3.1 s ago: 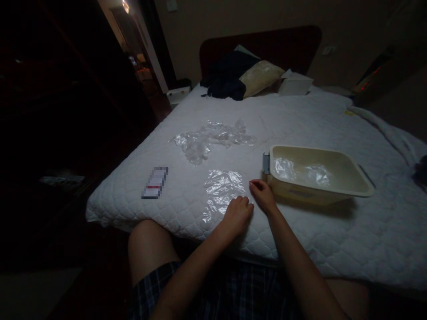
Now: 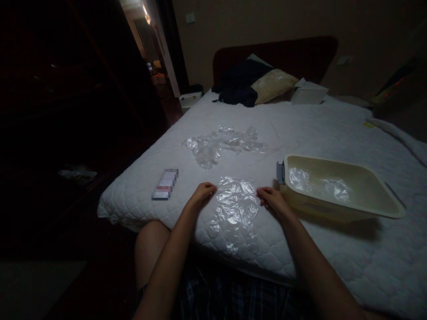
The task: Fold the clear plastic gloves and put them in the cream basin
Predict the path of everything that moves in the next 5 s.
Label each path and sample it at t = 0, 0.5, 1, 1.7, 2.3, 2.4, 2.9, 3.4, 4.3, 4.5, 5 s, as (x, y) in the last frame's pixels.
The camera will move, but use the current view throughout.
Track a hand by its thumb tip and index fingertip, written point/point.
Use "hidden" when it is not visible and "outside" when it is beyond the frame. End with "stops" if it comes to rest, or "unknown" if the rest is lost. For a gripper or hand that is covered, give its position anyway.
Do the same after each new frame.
left hand: (218, 188)/(216, 191) (217, 185)/(216, 188) (219, 185)/(219, 188) (217, 190)/(218, 187) (218, 192)/(218, 187) (219, 192)/(218, 188) (217, 192)/(216, 190) (218, 190)/(216, 188) (220, 188)/(225, 192) (217, 189)/(222, 191) (207, 190)/(206, 188)
right hand: (258, 190)/(258, 194) (255, 193)/(255, 194) (250, 190)/(249, 190) (250, 192)/(249, 189) (251, 193)/(249, 190) (250, 193)/(249, 190) (252, 193)/(250, 193) (253, 193)/(251, 193) (239, 187)/(237, 189) (244, 191)/(241, 191) (258, 194)/(258, 192)

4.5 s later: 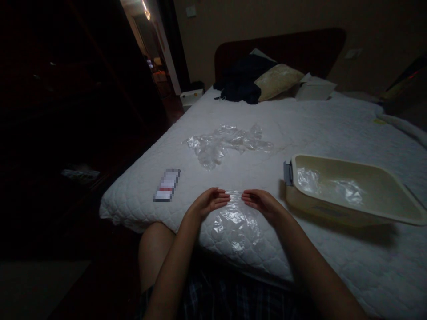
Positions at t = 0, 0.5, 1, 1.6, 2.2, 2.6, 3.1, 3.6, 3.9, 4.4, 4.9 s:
clear plastic glove: (238, 220) (238, 217) (238, 220) (239, 221) (240, 224) (236, 224) (238, 222) (240, 222) (240, 221) (243, 223) (246, 224)
left hand: (220, 190)/(226, 192) (210, 191)/(209, 189) (220, 198)/(219, 189) (221, 198)/(225, 192) (220, 215)/(228, 214) (219, 217)/(230, 212) (217, 215)/(230, 210) (217, 216)/(230, 210) (216, 215)/(228, 207) (214, 216)/(226, 209) (214, 214)/(223, 206)
right hand: (248, 192)/(246, 192) (263, 195)/(263, 193) (254, 198)/(255, 193) (257, 204)/(255, 200) (264, 215)/(254, 214) (245, 215)/(236, 203) (254, 231)/(246, 206) (257, 230)/(251, 206) (257, 230)/(251, 206) (265, 224)/(256, 208) (271, 214)/(266, 209)

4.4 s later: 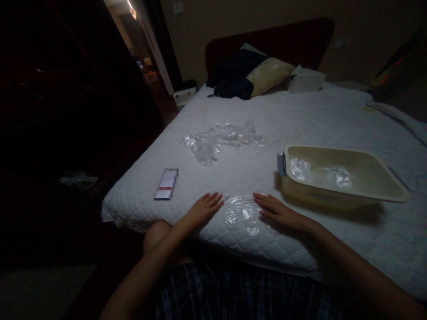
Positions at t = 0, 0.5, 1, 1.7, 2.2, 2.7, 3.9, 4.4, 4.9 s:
clear plastic glove: (242, 214) (245, 215) (243, 214) (238, 201) (237, 199) (239, 199) (236, 205) stops
left hand: (213, 210)/(225, 203) (214, 208)/(222, 200) (226, 202)/(225, 188) (224, 195)/(219, 193) (222, 188)/(219, 187) (223, 190)/(219, 190) (212, 203)/(221, 196) (213, 210)/(222, 203) (212, 211)/(223, 202)
right hand: (262, 214)/(253, 200) (267, 204)/(262, 200) (262, 201)/(261, 195) (256, 190)/(255, 184) (256, 192)/(252, 183) (255, 190)/(258, 186) (261, 204)/(254, 203) (243, 210)/(236, 198) (251, 216)/(244, 199)

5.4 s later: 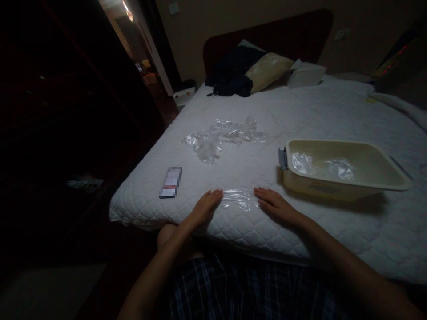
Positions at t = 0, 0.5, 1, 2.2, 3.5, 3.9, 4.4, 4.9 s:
left hand: (214, 204)/(224, 196) (217, 195)/(219, 187) (222, 196)/(222, 189) (223, 199)/(222, 193) (220, 196)/(220, 194) (218, 208)/(224, 205) (216, 214)/(227, 208) (216, 213)/(227, 207)
right hand: (260, 203)/(253, 194) (257, 191)/(255, 186) (255, 189)/(256, 189) (256, 194)/(256, 191) (258, 192)/(256, 191) (263, 202)/(257, 202) (267, 195)/(258, 193) (249, 215)/(240, 204)

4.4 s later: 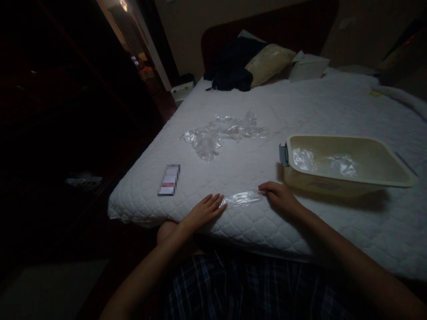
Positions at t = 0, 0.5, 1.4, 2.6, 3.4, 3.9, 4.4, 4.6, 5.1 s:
clear plastic glove: (241, 198) (235, 199) (236, 199) (235, 198) (235, 196) (236, 189) (233, 182) stops
left hand: (215, 212)/(226, 206) (215, 211)/(226, 204) (228, 224)/(237, 217) (230, 198)/(233, 195) (232, 197)/(234, 195) (231, 191)/(232, 193) (232, 187)/(231, 193) (232, 188)/(230, 192) (231, 189)/(232, 182)
right hand: (267, 192)/(258, 190) (248, 213)/(239, 201) (243, 182)/(238, 181) (245, 199)/(239, 196) (243, 196)/(239, 195) (242, 190)/(240, 191) (240, 189)/(240, 188) (240, 190)/(238, 188) (239, 191)/(236, 189)

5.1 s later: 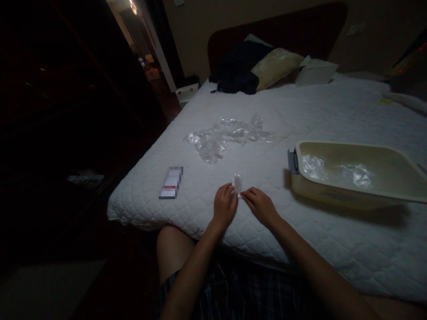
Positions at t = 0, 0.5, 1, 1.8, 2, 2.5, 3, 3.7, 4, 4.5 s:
clear plastic glove: (238, 186) (240, 188) (238, 187) (235, 184) (246, 177) (350, 158) (358, 168) (346, 175) (339, 178) hidden
left hand: (236, 195)/(237, 188) (237, 204)/(242, 192) (234, 200)/(237, 186) (227, 190)/(225, 184) (225, 189)/(225, 185) (225, 189)/(225, 188) (227, 189)/(226, 189) (226, 189)/(227, 189) stops
right hand: (244, 197)/(240, 195) (246, 200)/(243, 194) (246, 198)/(240, 190) (241, 185)/(242, 184) (254, 172)/(255, 171) (365, 148)/(358, 149) (364, 162)/(360, 157) (356, 174)/(344, 170) (357, 183)/(340, 176) (296, 145)/(289, 141)

